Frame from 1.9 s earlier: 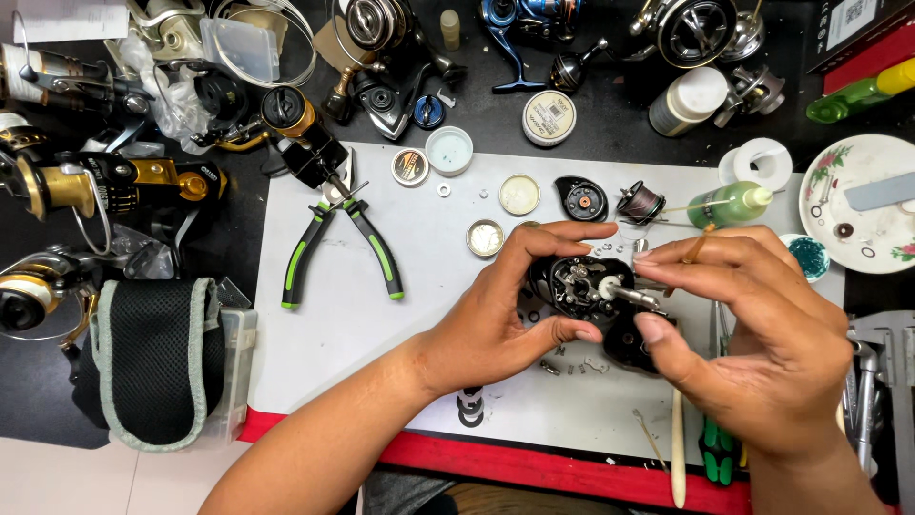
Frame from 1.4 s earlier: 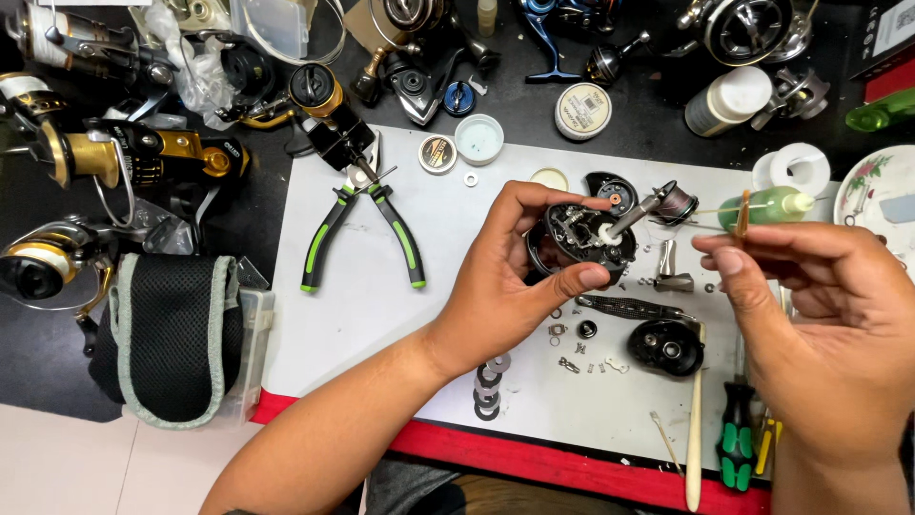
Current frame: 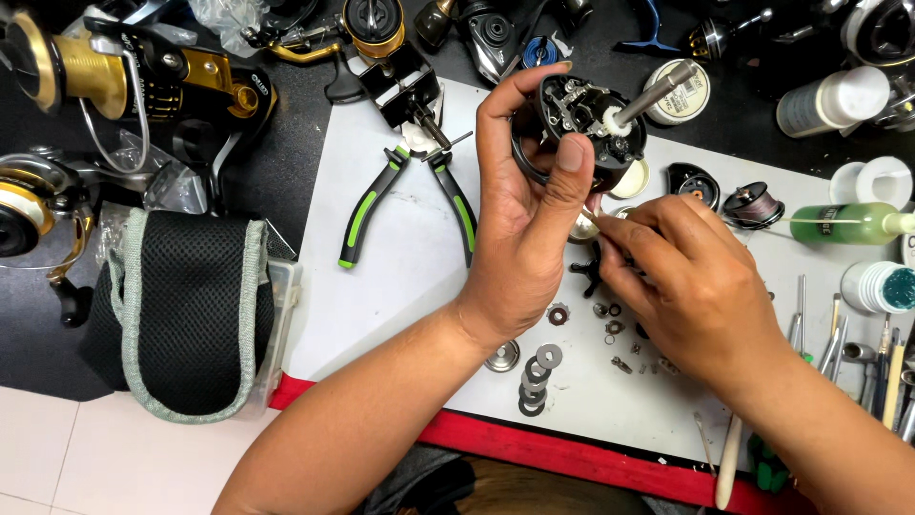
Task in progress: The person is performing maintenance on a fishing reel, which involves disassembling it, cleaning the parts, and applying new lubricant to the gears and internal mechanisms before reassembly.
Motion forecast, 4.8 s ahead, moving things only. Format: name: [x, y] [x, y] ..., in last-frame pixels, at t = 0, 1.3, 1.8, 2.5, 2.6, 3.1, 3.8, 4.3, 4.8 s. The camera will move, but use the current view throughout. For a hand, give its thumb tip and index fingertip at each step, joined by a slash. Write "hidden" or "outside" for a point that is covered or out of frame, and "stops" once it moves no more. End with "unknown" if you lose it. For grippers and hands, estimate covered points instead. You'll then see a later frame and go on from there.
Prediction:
black fishing reel body: [579, 132] [717, 247] [725, 250] [800, 292] [811, 296] [823, 296] [799, 263] [584, 132] [582, 139]
small wooden-handled grease brush: [592, 217] [858, 308] [844, 312] [914, 334] outside outside outside [697, 263] [607, 224]
left hand: [581, 147]/[560, 81] [757, 284]/[741, 203] [761, 291]/[748, 206] [785, 329]/[789, 262] [789, 328]/[797, 262] [787, 330]/[795, 266] [778, 302]/[759, 231] [552, 125]/[562, 68] [549, 129]/[569, 74]
right hand: [604, 239]/[604, 217] [858, 305]/[839, 292] [845, 306]/[825, 300] outside/[903, 330] outside/[906, 332] outside/[895, 344] outside/[890, 361] [678, 266]/[659, 251] [614, 232]/[605, 223]

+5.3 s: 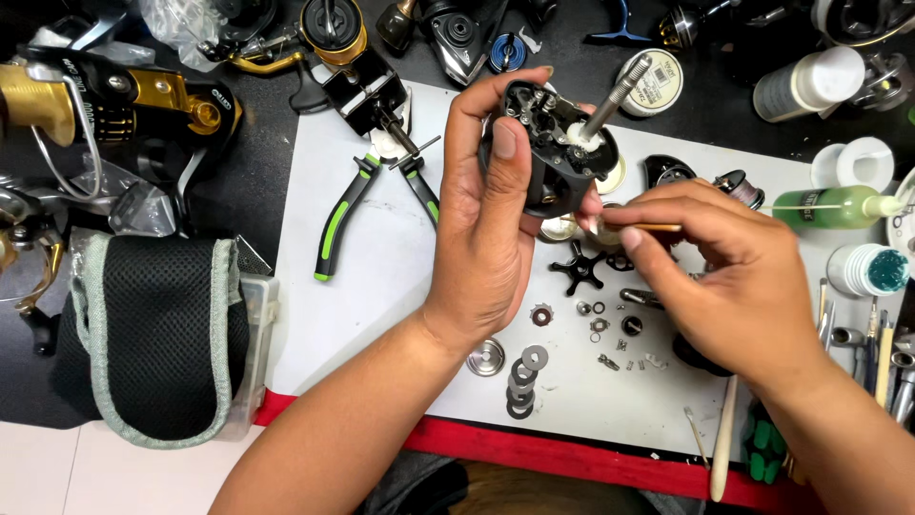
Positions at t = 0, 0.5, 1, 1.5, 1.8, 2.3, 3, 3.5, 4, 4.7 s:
black fishing reel body: [553, 147] [548, 144] [551, 145] [553, 148] [597, 176] [676, 239] [684, 242] [695, 242] [703, 247] [718, 247]
small wooden-handled grease brush: [640, 227] [604, 218] [599, 212] [614, 212] [748, 247] [772, 283] [764, 294] [769, 294] [784, 300] [768, 317]
left hand: [508, 127]/[538, 81] [509, 118]/[535, 90] [506, 116]/[538, 89] [505, 118]/[537, 92] [552, 134]/[585, 122] [653, 210]/[681, 192] [668, 224]/[683, 196] [682, 237]/[690, 199] [691, 239]/[703, 205] [724, 259]/[708, 206]
right hand: [616, 233]/[599, 223] [596, 223]/[588, 204] [594, 217]/[576, 206] [620, 219]/[598, 212] [761, 260]/[747, 239] [830, 281]/[822, 265] [821, 276]/[812, 272] [828, 276]/[819, 272] [855, 277]/[838, 277] [853, 302]/[836, 297]

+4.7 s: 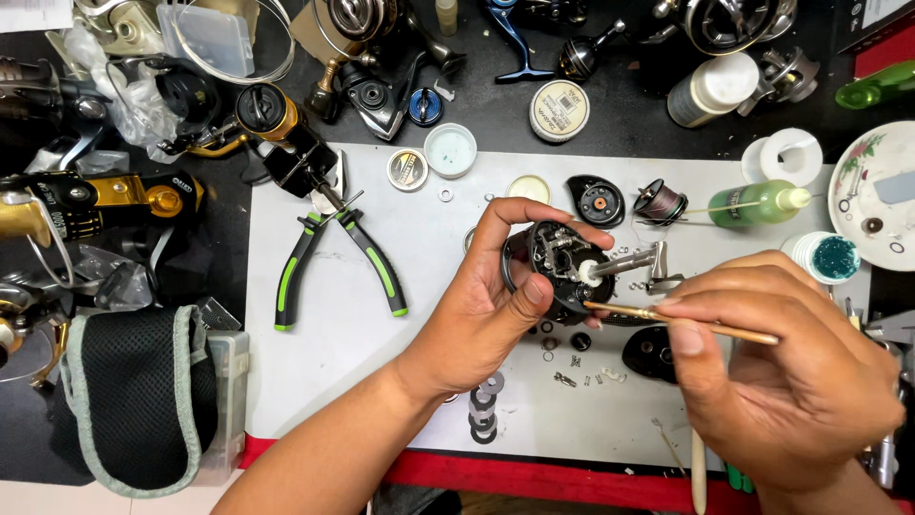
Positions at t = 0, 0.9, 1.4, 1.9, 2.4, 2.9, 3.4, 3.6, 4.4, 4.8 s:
black fishing reel body: [560, 270] [571, 340] [597, 418] [598, 467] outside outside outside outside outside [580, 514]
small wooden-handled grease brush: [681, 322] [783, 351] [717, 337] [715, 343] stops
small metal ratchet gear: [491, 339] [491, 339] [491, 339] [491, 339] [491, 339] [491, 339] [491, 339] [491, 339] [517, 367] [536, 386]
left hand: [542, 285]/[565, 230] [565, 282]/[608, 293] [611, 331]/[649, 403] [611, 356]/[667, 445] [652, 454]/outside outside/[646, 514] outside/[618, 480] outside/[612, 482] outside/[580, 470] outside/[584, 465]
right hand: [690, 308]/[687, 303] [786, 375]/[811, 400] [728, 402]/[724, 391] outside/[643, 444] outside/[659, 514] outside outside outside [486, 364]/[494, 341] [534, 428]/[529, 410]

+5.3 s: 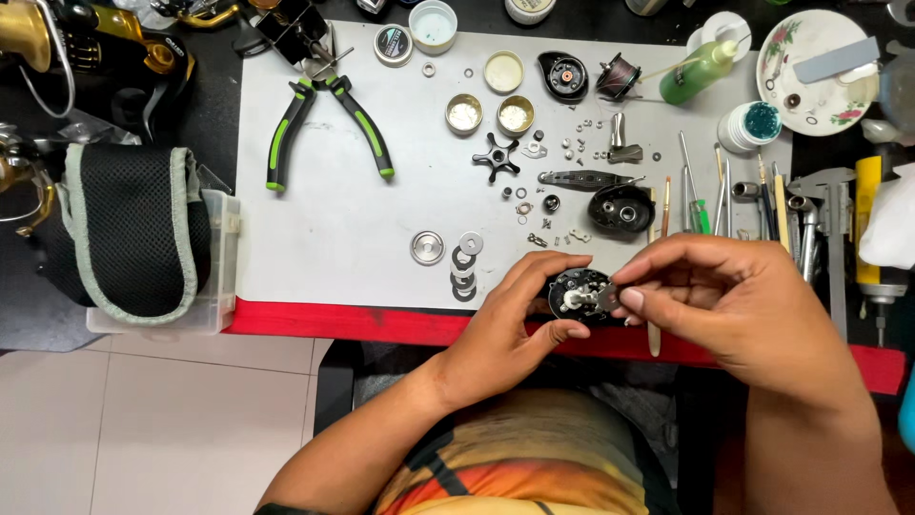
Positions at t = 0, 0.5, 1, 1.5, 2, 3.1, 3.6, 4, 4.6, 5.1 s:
black fishing reel body: [580, 296] [575, 293] [574, 292] [574, 291] [573, 291] [578, 295] [575, 294] [575, 285] [570, 271] [561, 264]
small wooden-handled grease brush: [666, 209] [666, 209] [666, 209] [666, 209] [666, 209] [666, 209] [666, 209] [666, 209] [666, 209] [701, 155]
small metal ratchet gear: [609, 298] [593, 299] [593, 300] [593, 298] [589, 298] [588, 299] [584, 300] [567, 292] [557, 282] [553, 277]
left hand: [587, 324]/[591, 259] [588, 323]/[588, 257] [586, 322]/[587, 258] [584, 319]/[588, 257] [584, 320]/[588, 257] [585, 325]/[589, 260] [580, 320]/[587, 261] [582, 315]/[581, 254] [575, 296]/[566, 242] [565, 290]/[556, 235]
right hand: [629, 301]/[623, 284] [609, 306]/[606, 283] [609, 301]/[602, 287] [607, 302]/[599, 288] [612, 302]/[601, 284] [601, 334]/[602, 297] [597, 331]/[597, 303] [680, 286]/[672, 262] [675, 218]/[692, 215] [697, 173]/[700, 173]

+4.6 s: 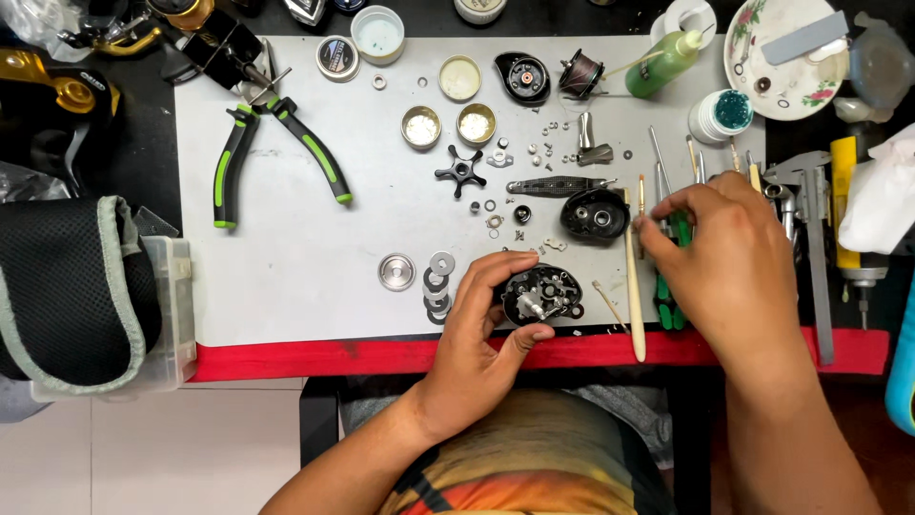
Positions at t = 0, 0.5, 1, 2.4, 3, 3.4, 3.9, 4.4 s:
black fishing reel body: [540, 295] [529, 290] [518, 289] [526, 281] [536, 283] [535, 283] [539, 293] [540, 296]
small wooden-handled grease brush: [642, 207] [660, 154] [487, 117] [609, 286] [598, 296] [590, 305] [620, 296] [609, 294]
small metal ratchet gear: [529, 303] [519, 300] [511, 296] [512, 289] [521, 291] [521, 291] [531, 301] [532, 309]
left hand: [547, 320]/[533, 263] [535, 319]/[522, 258] [524, 317]/[515, 254] [519, 309]/[515, 238] [511, 305]/[513, 236] [513, 308]/[513, 238] [516, 312]/[532, 256] [517, 319]/[539, 266]
right hand: [647, 221]/[664, 216] [665, 177]/[668, 178] [503, 130]/[499, 123] [613, 286]/[610, 286] [589, 298]/[588, 295] [577, 305]/[575, 305] [621, 296]/[619, 292] [612, 296]/[606, 292]

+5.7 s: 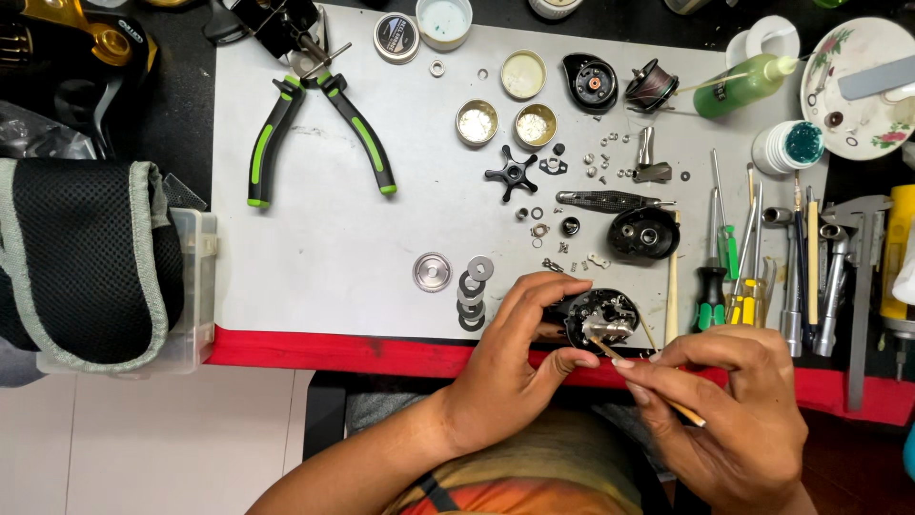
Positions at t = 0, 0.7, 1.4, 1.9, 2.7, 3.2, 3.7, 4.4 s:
black fishing reel body: [592, 319] [599, 318] [603, 322] [604, 323] [554, 290] [559, 289] [586, 300] [594, 313]
small wooden-handled grease brush: [646, 381] [659, 380] [639, 394] [681, 349] [567, 126] stops
small metal ratchet gear: [595, 328] [591, 330] [594, 335] [593, 333] [540, 300] [543, 300] [575, 308] [586, 322]
small dark red washer: hidden hidden hidden hidden [610, 328] [610, 328] [627, 339] [618, 338]
left hand: [594, 352]/[588, 285] [592, 350]/[587, 289] [591, 349]/[588, 293] [591, 352]/[593, 294] [538, 318]/[532, 260] [530, 317]/[526, 257] [569, 324]/[566, 266] [579, 335]/[585, 279]
right hand: [630, 373]/[622, 361] [638, 366]/[631, 358] [627, 392]/[616, 374] [651, 351]/[658, 340] [569, 135]/[563, 125] [645, 292]/[646, 265] [630, 353]/[645, 348] [630, 350]/[626, 327]

